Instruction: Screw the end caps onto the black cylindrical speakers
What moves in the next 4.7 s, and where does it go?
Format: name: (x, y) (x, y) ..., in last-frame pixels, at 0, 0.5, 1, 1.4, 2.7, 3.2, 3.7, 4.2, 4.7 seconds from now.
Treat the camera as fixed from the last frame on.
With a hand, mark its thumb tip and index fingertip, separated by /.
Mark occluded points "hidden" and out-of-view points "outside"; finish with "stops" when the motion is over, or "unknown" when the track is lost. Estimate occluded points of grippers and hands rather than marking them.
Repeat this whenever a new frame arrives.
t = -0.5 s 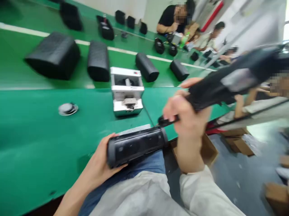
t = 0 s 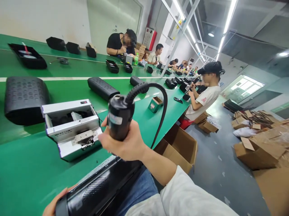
black electric screwdriver: (119, 123) (126, 126) (79, 83) (72, 88) hidden hidden outside (89, 90) (53, 87)
black cylindrical speaker: (107, 188) (104, 189) (111, 183) (110, 186) (107, 194) (101, 195) (102, 198) (110, 185) (109, 186)
right hand: (77, 152)/(104, 130) (91, 156)/(106, 136) (0, 97)/(63, 93) (31, 97)/(59, 95) unknown

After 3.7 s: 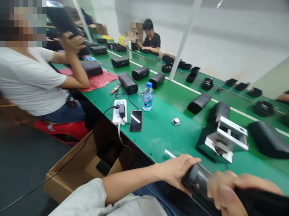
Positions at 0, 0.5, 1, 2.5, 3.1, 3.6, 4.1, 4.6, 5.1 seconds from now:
black electric screwdriver: (257, 203) outside outside hidden hidden hidden hidden outside outside
black cylindrical speaker: (201, 186) (214, 191) (213, 190) (212, 190) (198, 176) (193, 172) (214, 190) stops
left hand: (189, 200)/(199, 158) (187, 189)/(199, 154) (187, 189)/(199, 154) (190, 193)/(199, 153) (196, 201)/(201, 158) (193, 198)/(199, 158) (188, 191)/(199, 155) (186, 188)/(200, 154) (187, 187)/(199, 154)
right hand: (213, 178)/(233, 183) outside outside unknown

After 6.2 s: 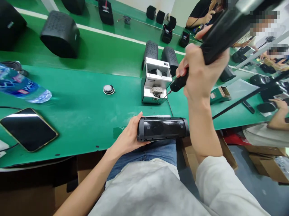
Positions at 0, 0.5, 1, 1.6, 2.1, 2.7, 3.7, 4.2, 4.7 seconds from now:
black electric screwdriver: (219, 39) (262, 149) (267, 143) (245, 141) outside (222, 14) (220, 30) outside (288, 150)
right hand: (177, 25)/(192, 39) outside (231, 139)/(259, 136) (211, 135)/(231, 134) (282, 22)/outside (192, 11)/(192, 28) (208, 38)/(190, 35) outside unknown

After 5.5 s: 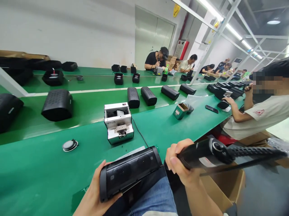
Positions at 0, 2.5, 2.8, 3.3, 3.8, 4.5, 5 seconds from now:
black electric screwdriver: (203, 154) (174, 141) (193, 148) (215, 140) (129, 90) (120, 94) (117, 97)
black cylindrical speaker: (131, 172) (115, 97) stops
black cylindrical speaker: (149, 96) (163, 96) (147, 138) (134, 160) (134, 171) stops
left hand: (116, 187)/(104, 160) (168, 96)/(164, 99) (144, 162)/(138, 137) (115, 185)/(123, 158) (120, 193)/(105, 162) (120, 193)/(103, 159) (121, 193)/(104, 159)
right hand: (170, 155)/(176, 153) (173, 133)/(169, 135) (192, 146)/(186, 143) (209, 134)/(216, 122) (109, 98)/(117, 96) (99, 94)/(115, 96) (99, 97)/(114, 98)

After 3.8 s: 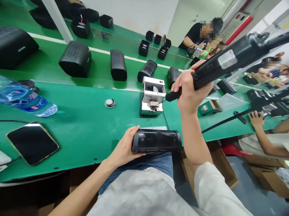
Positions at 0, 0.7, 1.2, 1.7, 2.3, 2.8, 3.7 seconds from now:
black electric screwdriver: (217, 67) (199, 70) (190, 72) (169, 92) (153, 93) (149, 94) (195, 60)
black cylindrical speaker: (157, 141) (154, 138) (153, 138) (150, 140) (153, 141) (155, 142) (155, 139)
right hand: (184, 70)/(191, 71) (176, 62)/(182, 70) (172, 66)/(178, 71) (154, 85)/(162, 80) (119, 102)/(137, 98) (116, 106)/(136, 103) (171, 62)/(177, 65)

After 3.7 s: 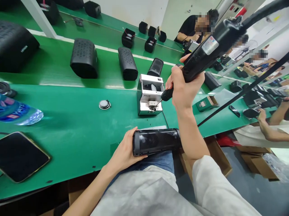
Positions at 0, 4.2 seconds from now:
black electric screwdriver: (201, 57) (221, 83)
right hand: (174, 60)/(179, 63) (209, 50)/(193, 60)

